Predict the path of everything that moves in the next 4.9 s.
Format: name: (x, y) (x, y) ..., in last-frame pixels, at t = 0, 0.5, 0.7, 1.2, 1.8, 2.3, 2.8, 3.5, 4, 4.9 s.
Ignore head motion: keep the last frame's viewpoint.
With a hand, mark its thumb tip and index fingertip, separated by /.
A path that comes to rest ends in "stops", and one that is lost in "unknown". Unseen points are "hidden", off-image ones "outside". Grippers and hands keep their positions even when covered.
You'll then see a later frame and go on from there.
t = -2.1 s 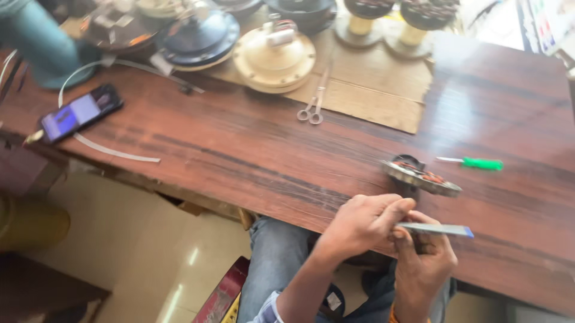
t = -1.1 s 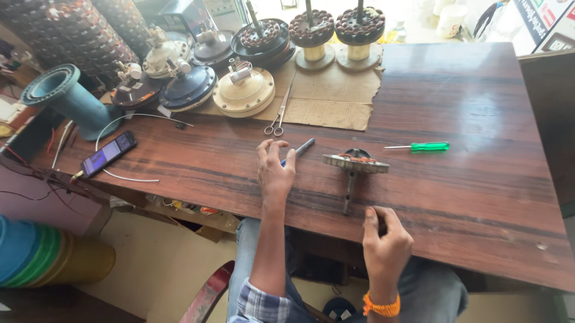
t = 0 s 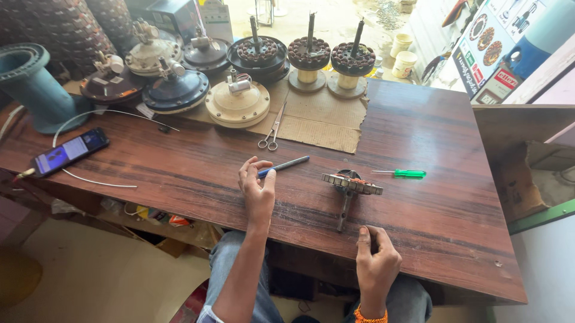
fan stator with shaft and copper coils: (352, 185) (352, 185) (352, 185) (362, 193) (362, 192) (361, 192) (361, 192) (361, 192) (357, 188) (353, 186)
left hand: (272, 172)/(271, 166) (284, 175)/(285, 171) (294, 179)/(295, 174) (350, 201)/(351, 178) (346, 198)/(346, 178) (350, 199)/(348, 172) (346, 196)/(345, 176) (345, 196)/(345, 177) (364, 157)/(360, 139) (353, 176)/(361, 171)
right hand: (364, 228)/(365, 229) (366, 233)/(364, 235) (366, 232)/(365, 234) (353, 211)/(356, 209) (394, 219)/(388, 218) (389, 235)/(382, 234) (374, 225)/(374, 229) (373, 162)/(376, 165) (375, 150)/(379, 150) (347, 213)/(346, 211)

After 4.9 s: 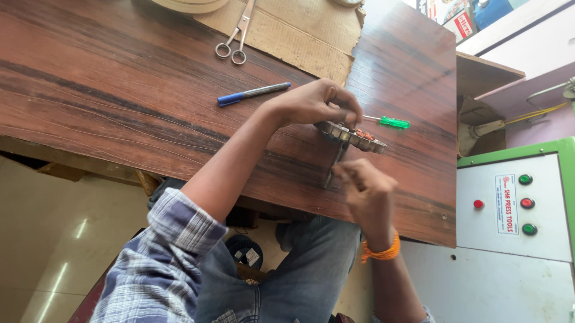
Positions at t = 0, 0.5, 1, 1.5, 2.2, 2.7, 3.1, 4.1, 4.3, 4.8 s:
thin copper wire: hidden hidden hidden hidden (361, 139) (345, 149) hidden hidden hidden hidden
left hand: (357, 127)/(364, 120) (348, 146)/(361, 128) (349, 146)/(359, 125) (371, 127)/(373, 118) (351, 131)/(359, 128) (353, 131)/(362, 127) (358, 153)/(372, 127) (348, 148)/(364, 127) (348, 149)/(363, 129) (373, 115)/(367, 68)
right hand: (340, 169)/(340, 167) (388, 182)/(391, 180) (390, 109)/(393, 110) (382, 94)/(386, 93) (368, 141)/(371, 138) (352, 160)/(353, 156) (344, 189)/(339, 185) (384, 126)/(389, 126) (385, 108)/(388, 109) (378, 96)/(382, 97)

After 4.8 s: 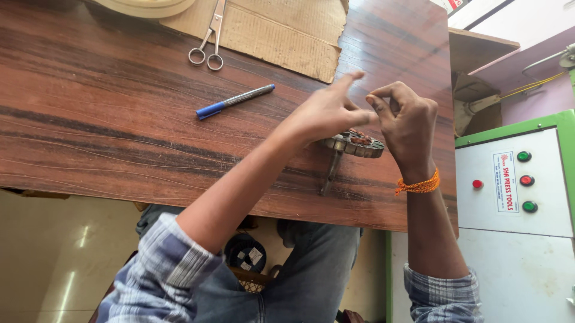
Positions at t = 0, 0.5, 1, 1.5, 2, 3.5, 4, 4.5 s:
left hand: (369, 117)/(359, 64) (375, 135)/(374, 110) (354, 132)/(363, 130) (355, 135)/(364, 121) (350, 156)/(358, 137) (356, 140)/(364, 133) (358, 160)/(372, 136) (353, 157)/(369, 138)
right hand: (373, 95)/(377, 96) (389, 98)/(394, 98) (372, 155)/(377, 152) (331, 194)/(330, 191) (413, 186)/(417, 187) (349, 170)/(353, 168) (385, 190)/(384, 186) (391, 141)/(395, 142)

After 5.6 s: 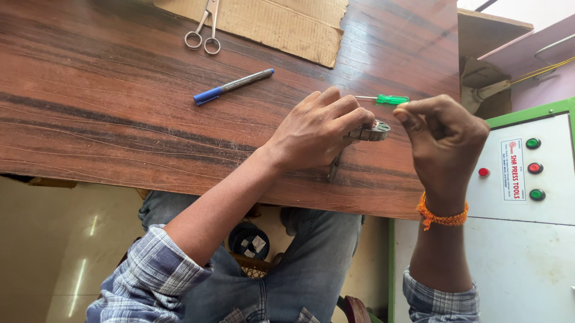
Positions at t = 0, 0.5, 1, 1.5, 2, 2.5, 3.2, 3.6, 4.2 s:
left hand: (356, 133)/(369, 119) (350, 133)/(368, 116) (350, 143)/(375, 108) (379, 108)/(376, 96) (354, 119)/(361, 113) (359, 144)/(371, 120) (357, 140)/(370, 116) (363, 93)/(354, 67) (355, 120)/(361, 116)
right hand: (398, 105)/(404, 108) (399, 98)/(406, 104) (372, 73)/(375, 74) (384, 69)/(387, 68) (362, 145)/(366, 143) (375, 170)/(375, 167) (397, 105)/(401, 109) (372, 81)/(377, 81) (373, 134)/(378, 130)

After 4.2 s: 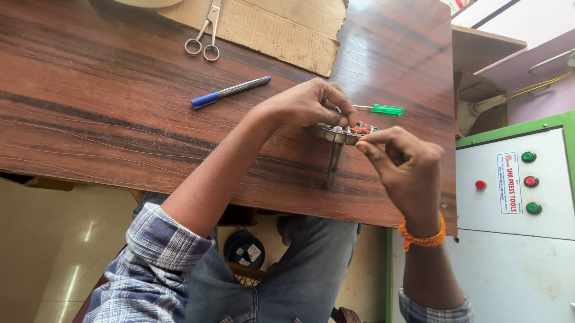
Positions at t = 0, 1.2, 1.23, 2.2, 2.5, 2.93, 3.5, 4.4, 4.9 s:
thin copper wire: (357, 140) hidden hidden (359, 130) (356, 147) hidden hidden hidden (367, 126)
left hand: (346, 128)/(353, 123) (345, 145)/(359, 124) (344, 144)/(359, 124) (348, 124)/(357, 119) (344, 129)/(352, 123) (343, 124)/(348, 121) (347, 147)/(357, 126) (357, 134)/(348, 107) (353, 125)/(357, 119)
right hand: (363, 141)/(368, 137) (386, 134)/(389, 132) (386, 130)/(389, 128) (371, 127)/(373, 125) (363, 154)/(365, 152) (339, 180)/(335, 176) (387, 179)/(386, 173) (369, 93)/(371, 92) (374, 118)/(379, 115)

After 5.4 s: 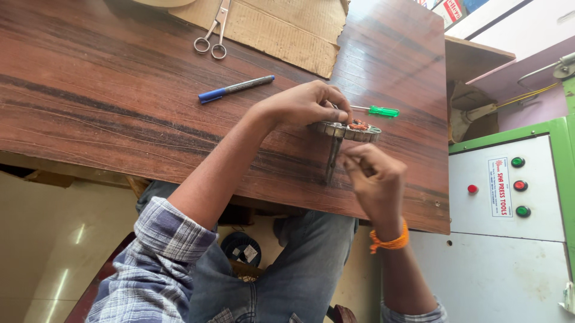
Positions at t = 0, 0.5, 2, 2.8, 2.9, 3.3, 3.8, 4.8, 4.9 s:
left hand: (346, 121)/(349, 120) (354, 145)/(364, 120) (349, 126)/(354, 117) (355, 143)/(367, 120) (356, 144)/(367, 122) (348, 144)/(360, 121) (361, 106)/(354, 88) (355, 141)/(362, 116) (355, 152)/(367, 122)
right hand: (345, 155)/(345, 153) (370, 170)/(368, 167) (365, 138)/(368, 135) (392, 163)/(392, 159) (399, 156)/(402, 154) (390, 112)/(393, 112) (365, 96)/(364, 94) (344, 169)/(343, 165) (354, 170)/(353, 167)

